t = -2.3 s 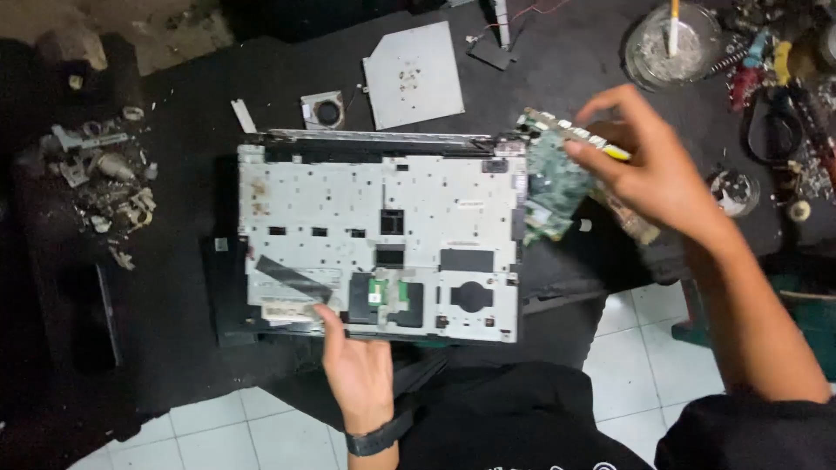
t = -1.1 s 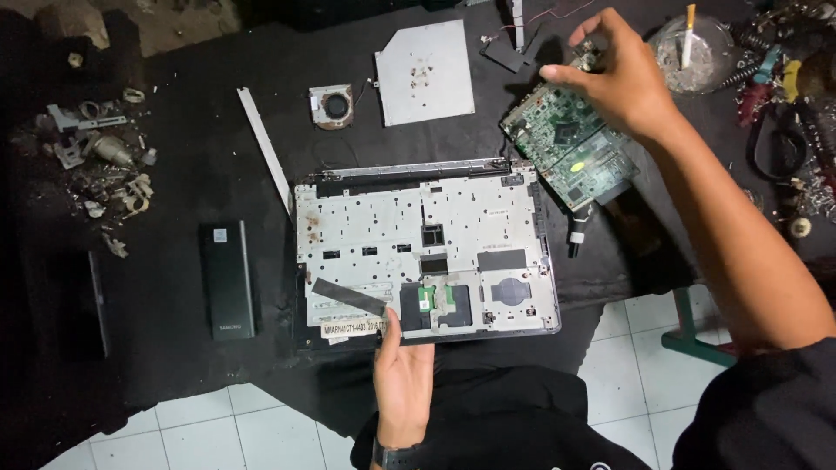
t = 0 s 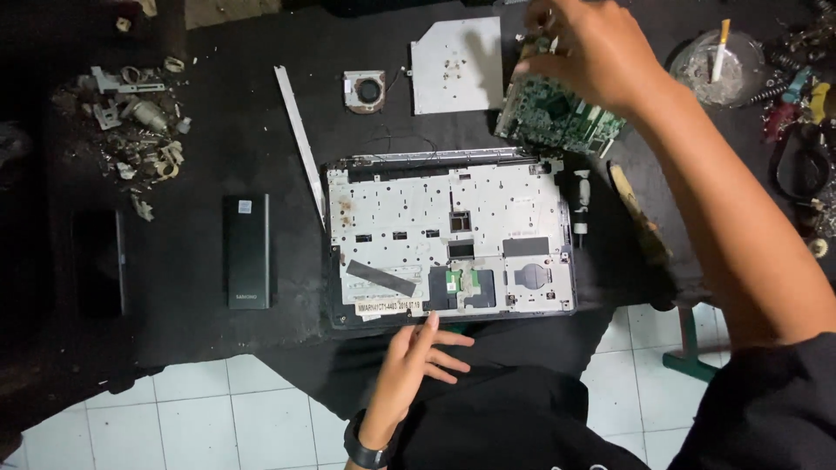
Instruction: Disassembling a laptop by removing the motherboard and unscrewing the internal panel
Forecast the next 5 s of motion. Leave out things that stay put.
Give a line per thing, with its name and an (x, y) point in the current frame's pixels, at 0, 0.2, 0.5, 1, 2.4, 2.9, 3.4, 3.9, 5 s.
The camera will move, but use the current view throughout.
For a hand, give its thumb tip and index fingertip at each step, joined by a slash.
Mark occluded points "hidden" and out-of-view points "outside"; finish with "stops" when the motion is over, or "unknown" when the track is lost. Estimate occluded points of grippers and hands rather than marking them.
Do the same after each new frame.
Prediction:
black and white screwdriver: (581, 202) (581, 202) (581, 202) (581, 202) (636, 20) (565, 61) (568, 69) (556, 56) (592, 213)
left hand: (436, 313)/(468, 341) (433, 315)/(466, 340) (424, 316)/(452, 331) (422, 313)/(452, 336) (434, 260)/(445, 254) (433, 257)/(443, 253) (432, 256)/(443, 252) (432, 255)/(442, 251) (339, 268)/(340, 243)
right hand: (525, 77)/(535, 19) (536, 59)/(557, 41) (539, 74)/(547, 43) (527, 158)/(531, 155) (581, 139)/(583, 141) (538, 157)/(544, 144) (556, 160)/(558, 143) (548, 159)/(552, 133) (601, 252)/(604, 249)

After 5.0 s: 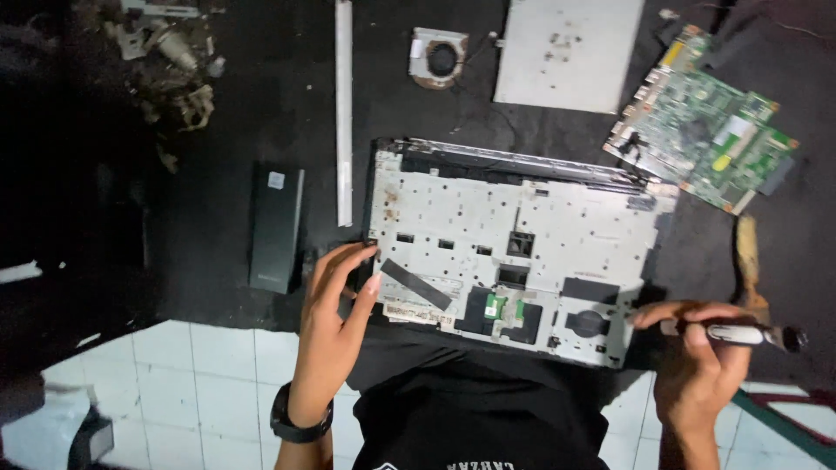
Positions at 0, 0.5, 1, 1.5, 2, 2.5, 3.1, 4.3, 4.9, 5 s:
laptop chassis with silver internal panel: (512, 255) (498, 250) (492, 254) (498, 264) stops
black and white screwdriver: (734, 334) (673, 336) (656, 327) (635, 205) (590, 181) (648, 188) (612, 159) (695, 371) (697, 385) (691, 387)
left hand: (374, 283)/(379, 249) (387, 300)/(381, 266) (391, 303)/(388, 274) (387, 315)/(382, 286) (366, 335)/(374, 321) (380, 342)/(393, 332) (378, 340)/(390, 333) (528, 350)/(527, 348) (543, 361)/(539, 358) (543, 359)/(537, 355)
right hand: (694, 326)/(696, 319) (612, 325)/(669, 315) (600, 330)/(645, 308) (689, 213)/(649, 184) (655, 180)/(629, 174) (662, 200)/(647, 181) (650, 194)/(648, 175) (646, 379)/(719, 303) (638, 376)/(726, 349) (632, 381)/(721, 352)

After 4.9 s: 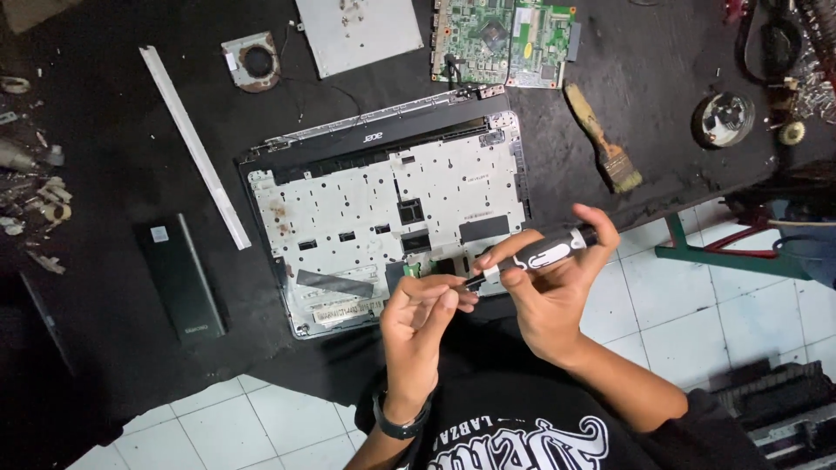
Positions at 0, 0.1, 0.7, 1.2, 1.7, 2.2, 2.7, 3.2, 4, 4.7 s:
black and white screwdriver: (543, 255) (538, 258) (561, 190) (496, 167) (490, 162) (492, 162) (499, 160) (535, 121) (517, 104) (516, 105)
left hand: (450, 296)/(447, 294) (449, 294)/(445, 293) (349, 284)/(330, 234) (326, 247)/(267, 186) (327, 242)/(263, 185) (330, 250)/(265, 186) (348, 244)/(312, 179) (289, 215)/(252, 161) (287, 202)/(265, 162) (279, 206)/(258, 168)
right hand: (507, 269)/(566, 215) (503, 276)/(560, 219) (546, 196)/(536, 182) (501, 169)/(489, 131) (492, 162)/(482, 123) (494, 162)/(490, 120) (497, 163)/(499, 123) (501, 139)/(511, 92) (493, 128)/(505, 86) (496, 131)/(503, 89)

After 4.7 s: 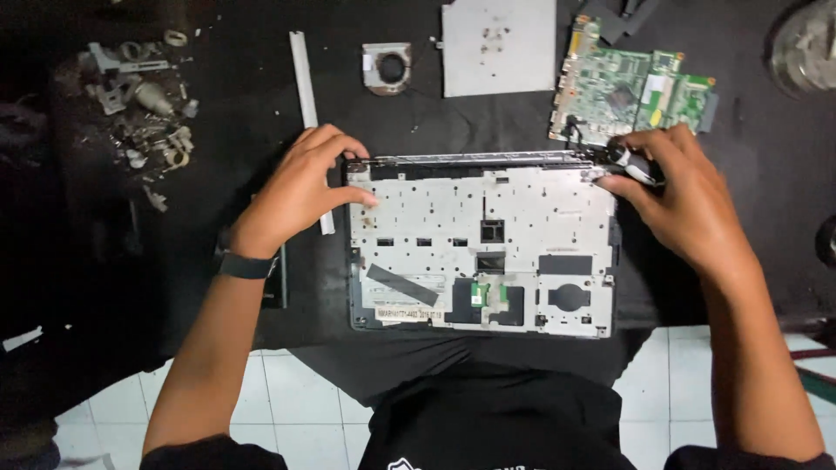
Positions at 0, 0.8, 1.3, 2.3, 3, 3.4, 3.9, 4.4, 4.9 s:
black and white screwdriver: (632, 163) (635, 167) (641, 167) (621, 133) outside outside (691, 94) (677, 407) (613, 407)
left hand: (375, 203)/(366, 164) (371, 198)/(367, 156) (372, 200)/(366, 159) (438, 226)/(437, 170) (454, 225)/(450, 158) (453, 226)/(449, 160) (440, 232)/(449, 190) (520, 363)/(517, 351) (505, 345)/(507, 343)
right hand: (605, 183)/(621, 144) (600, 187)/(620, 142) (604, 180)/(632, 150) (615, 157)/(625, 135) (545, 3)/outside (536, 6)/outside (606, 127)/(805, 51) (600, 378)/(824, 467) (611, 428)/(561, 377)

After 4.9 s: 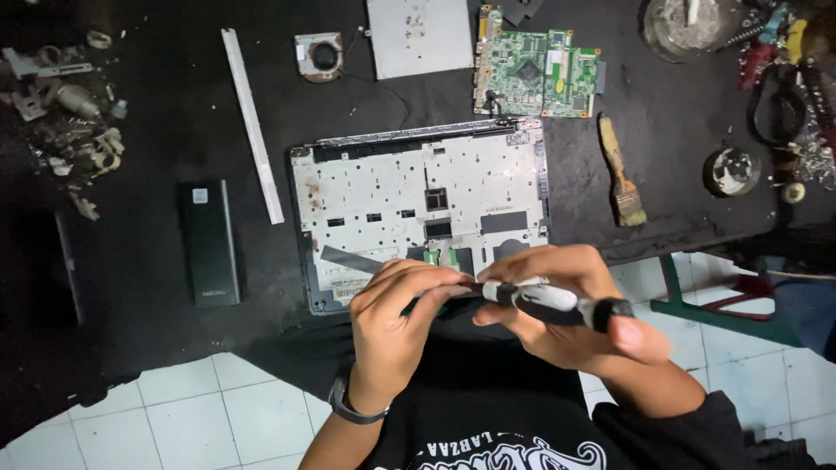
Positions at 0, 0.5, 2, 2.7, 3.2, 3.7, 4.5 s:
black and white screwdriver: (549, 302) (610, 87) (561, 103) (566, 121) (561, 116) (569, 121) (559, 118)
left hand: (455, 279)/(458, 277) (514, 258)/(511, 200) (514, 252)/(511, 208) stops
right hand: (548, 315)/(506, 291) (581, 101)/(658, 57) (537, 122)/(587, 70) (540, 128)/(588, 85) (528, 122)/(581, 78) (536, 126)/(597, 90) (542, 129)/(582, 96)

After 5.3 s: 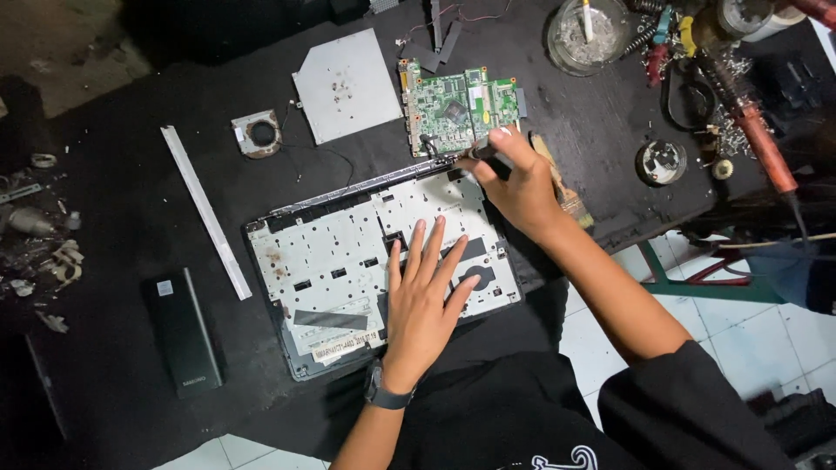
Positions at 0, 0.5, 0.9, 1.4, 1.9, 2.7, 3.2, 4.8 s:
black and white screwdriver: (487, 149) (489, 144) (490, 134) (487, 143) (482, 138) (322, 54) (394, 100) (525, 356)
left hand: (480, 278)/(468, 239) (480, 279)/(470, 240) (481, 280)/(470, 239) (480, 279)/(470, 239) (480, 279)/(468, 241) (464, 284)/(456, 244) (450, 280)/(447, 242) (393, 351)/(392, 358)
right hand: (471, 161)/(490, 127) (478, 156)/(503, 121) (472, 155)/(499, 101) (482, 154)/(500, 123) (479, 154)/(491, 119) (321, 75)/(314, 16) (360, 131)/(415, 45) (456, 375)/(439, 349)

